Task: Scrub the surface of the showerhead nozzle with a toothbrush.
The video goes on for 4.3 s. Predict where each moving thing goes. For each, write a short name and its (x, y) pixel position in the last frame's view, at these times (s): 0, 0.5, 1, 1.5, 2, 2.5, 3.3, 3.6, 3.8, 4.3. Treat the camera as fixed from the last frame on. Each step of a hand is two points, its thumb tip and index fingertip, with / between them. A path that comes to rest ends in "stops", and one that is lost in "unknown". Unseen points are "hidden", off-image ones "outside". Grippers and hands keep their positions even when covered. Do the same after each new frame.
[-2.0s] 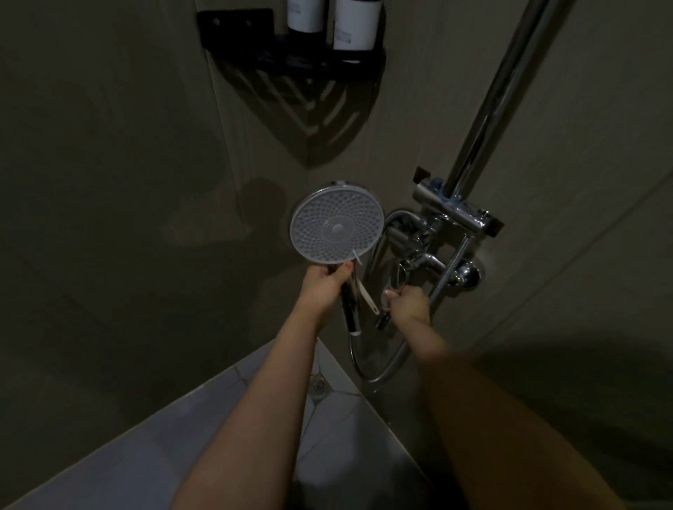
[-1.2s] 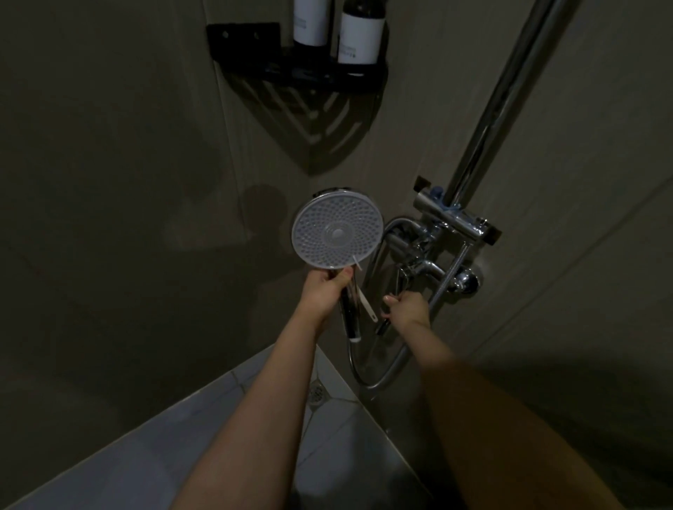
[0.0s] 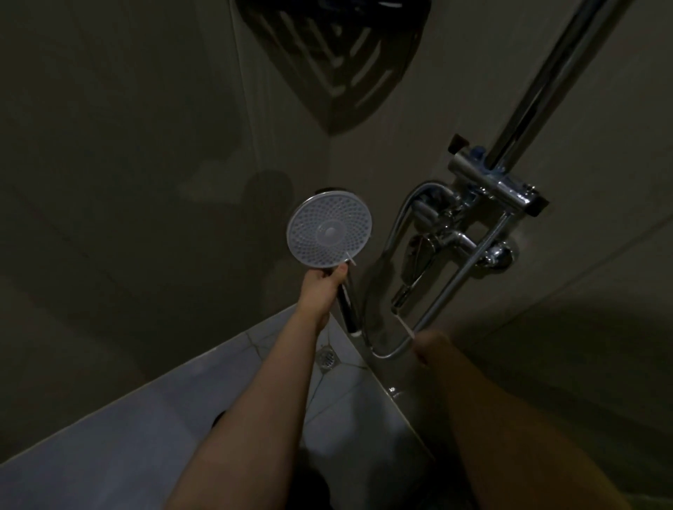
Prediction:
chrome handheld showerhead: (332, 243) (341, 235) (322, 212) (342, 164) (335, 89) (324, 68) (318, 32) (314, 37) (321, 50) (299, 52)
white toothbrush: (408, 329) (401, 328) (379, 263) (416, 104) (374, 22) (325, 17) outside (324, 6) outside outside
left hand: (344, 265)/(343, 262) (349, 258)/(351, 255) (335, 236)/(340, 232) (353, 195)/(358, 204) (343, 128)/(342, 143) (335, 109)/(335, 127) (331, 75)/(335, 91) (330, 85)/(332, 102) (334, 97)/(336, 112) (318, 100)/(319, 114)
right hand: (415, 343)/(420, 338) (410, 336)/(415, 333) (390, 282)/(384, 283) (428, 140)/(414, 155) (383, 16)/(391, 86) (348, 3)/(359, 65) outside/(362, 62) outside/(352, 63) (331, 17)/(348, 74) outside/(377, 37)

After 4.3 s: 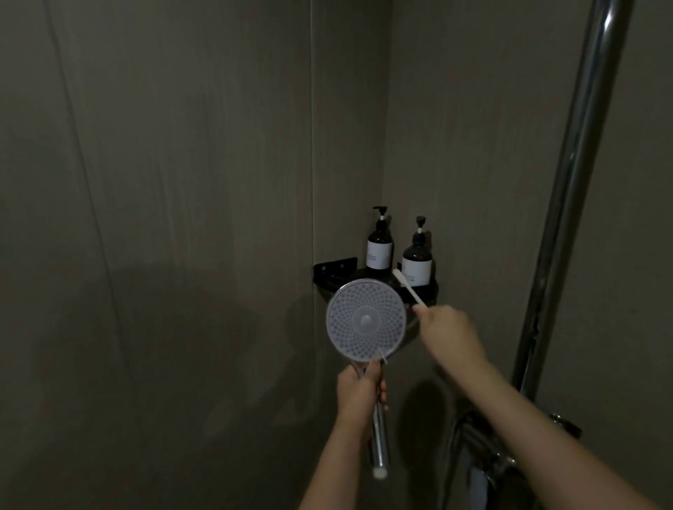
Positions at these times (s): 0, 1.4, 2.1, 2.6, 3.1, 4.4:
chrome handheld showerhead: (367, 336) (385, 337) (381, 330) (376, 325) (373, 325) (366, 334)
white toothbrush: (413, 293) (382, 334) (420, 296) (411, 313) (396, 322) (430, 336)
left hand: (379, 361)/(382, 372) (392, 365)/(396, 373) (390, 354)/(394, 364) (386, 349)/(389, 359) (383, 351)/(386, 361) (376, 357)/(381, 369)
right hand: (412, 308)/(412, 332) (385, 341)/(400, 364) (419, 314)/(413, 329) (418, 321)/(418, 339) (407, 325)/(409, 336) (440, 338)/(446, 349)

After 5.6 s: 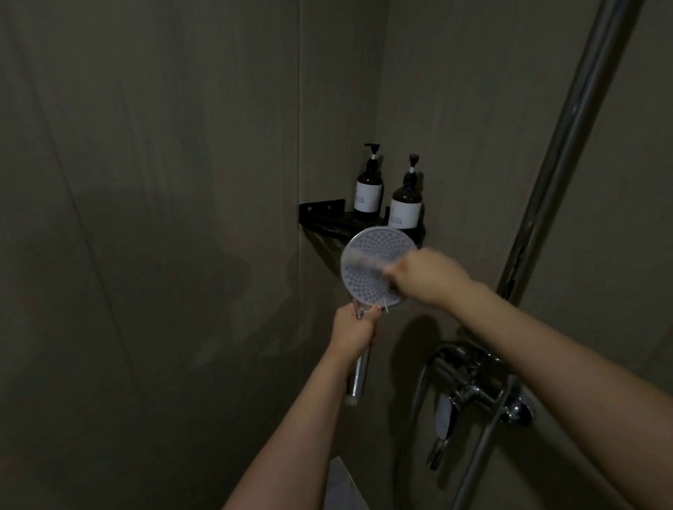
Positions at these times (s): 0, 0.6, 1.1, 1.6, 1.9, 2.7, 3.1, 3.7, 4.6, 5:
chrome handheld showerhead: (376, 283) (364, 279) (358, 278) (358, 265) (363, 254) (363, 256) (359, 258) (362, 256) (346, 250) (336, 253)
white toothbrush: (375, 266) (413, 241) (413, 275) (393, 310) (389, 352) (385, 362) (399, 366) (390, 273) (398, 357) (414, 310)
left hand: (378, 306)/(378, 315) (371, 301)/(372, 311) (366, 299)/(371, 309) (329, 274)/(377, 285) (333, 263)/(380, 277) (332, 262)/(375, 276) (328, 265)/(371, 282) (332, 265)/(378, 276) (323, 260)/(365, 271) (334, 262)/(359, 279)
right hand: (389, 255)/(394, 270) (410, 261)/(411, 287) (417, 283)/(425, 303) (398, 303)/(427, 330) (394, 338)/(426, 347) (390, 351)/(416, 364) (402, 355)/(423, 362) (396, 274)/(410, 302) (405, 347)/(440, 357) (417, 308)/(446, 328)

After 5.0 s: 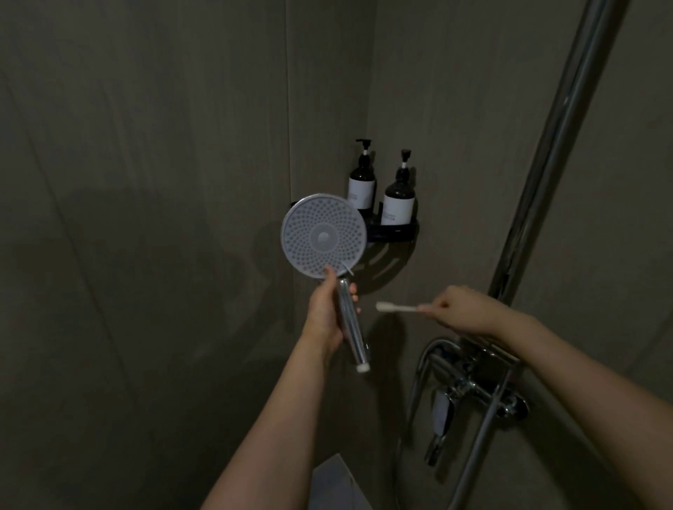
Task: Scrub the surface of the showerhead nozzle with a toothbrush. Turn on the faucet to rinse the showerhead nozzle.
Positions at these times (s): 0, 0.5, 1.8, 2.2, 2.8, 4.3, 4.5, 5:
chrome handheld showerhead: (328, 252) (309, 262) (375, 256) (362, 241) (332, 232) (343, 270) (375, 326) (376, 399)
white toothbrush: (408, 308) (385, 322) (378, 238) (411, 234) (421, 223) (318, 218) (318, 218) hidden
left hand: (326, 261)/(352, 278) (315, 265)/(343, 287) (369, 276)/(374, 279) (360, 261)/(364, 267) (333, 249)/(338, 254) (339, 288)/(340, 294) (367, 341)/(368, 350) (370, 405)/(364, 421)
right hand: (411, 306)/(440, 326) (389, 315)/(424, 328) (393, 233)/(397, 244) (415, 240)/(420, 257) (431, 230)/(433, 256) (360, 238)/(359, 228) (397, 303)/(400, 289) (438, 450)/(438, 399)

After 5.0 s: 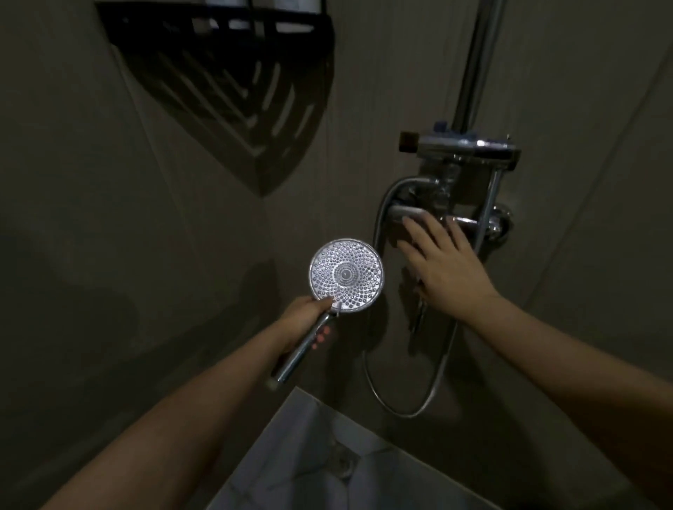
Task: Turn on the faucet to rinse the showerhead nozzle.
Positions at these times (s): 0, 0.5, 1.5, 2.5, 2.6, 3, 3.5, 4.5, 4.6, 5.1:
chrome handheld showerhead: (340, 285) (375, 320) (395, 355) (396, 357) (395, 357) (393, 353) (395, 372) (398, 364) (400, 372) (393, 346)
chrome faucet lever: (431, 247) (432, 262) (426, 258) stops
left hand: (334, 297)/(334, 317) (362, 323)/(356, 338) (381, 347)/(366, 361) (381, 350)/(367, 367) (379, 350)/(367, 367) (379, 342)/(367, 363) (396, 359)/(372, 367) (385, 354)/(376, 370) (388, 361)/(378, 378) (376, 348)/(379, 360)
right hand: (430, 307)/(414, 252) (423, 270)/(405, 246) (423, 278)/(399, 243) (417, 274)/(406, 245) (418, 275)/(406, 245) (407, 353)/(410, 339) (385, 355)/(396, 327) (381, 341)/(392, 324) (399, 326)/(405, 321) (422, 319)/(421, 320)

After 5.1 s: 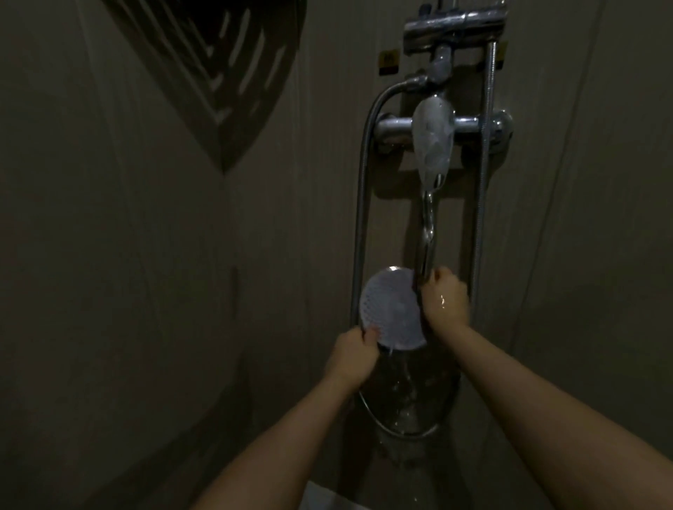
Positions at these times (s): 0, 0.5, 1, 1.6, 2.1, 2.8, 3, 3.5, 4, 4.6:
chrome handheld showerhead: (394, 317) (381, 296) (393, 310) (395, 325) (396, 327) (389, 339) (418, 345) (404, 341) (407, 337) (383, 322)
left hand: (373, 321)/(378, 341) (368, 300)/(369, 297) (433, 326)/(419, 282) (379, 292)/(354, 278) (343, 312)/(371, 311) (341, 322)/(353, 327) (373, 319)/(387, 327) (364, 339)/(372, 333) (364, 330)/(373, 319) (419, 340)/(425, 334)
right hand: (427, 271)/(423, 280) (419, 362)/(433, 366) (453, 378)/(461, 378) (452, 383)/(455, 382) (429, 371)/(442, 386) (444, 394)/(449, 373) (465, 424)/(469, 404) (466, 382)/(466, 356) (458, 390)/(456, 373) (408, 387)/(417, 385)

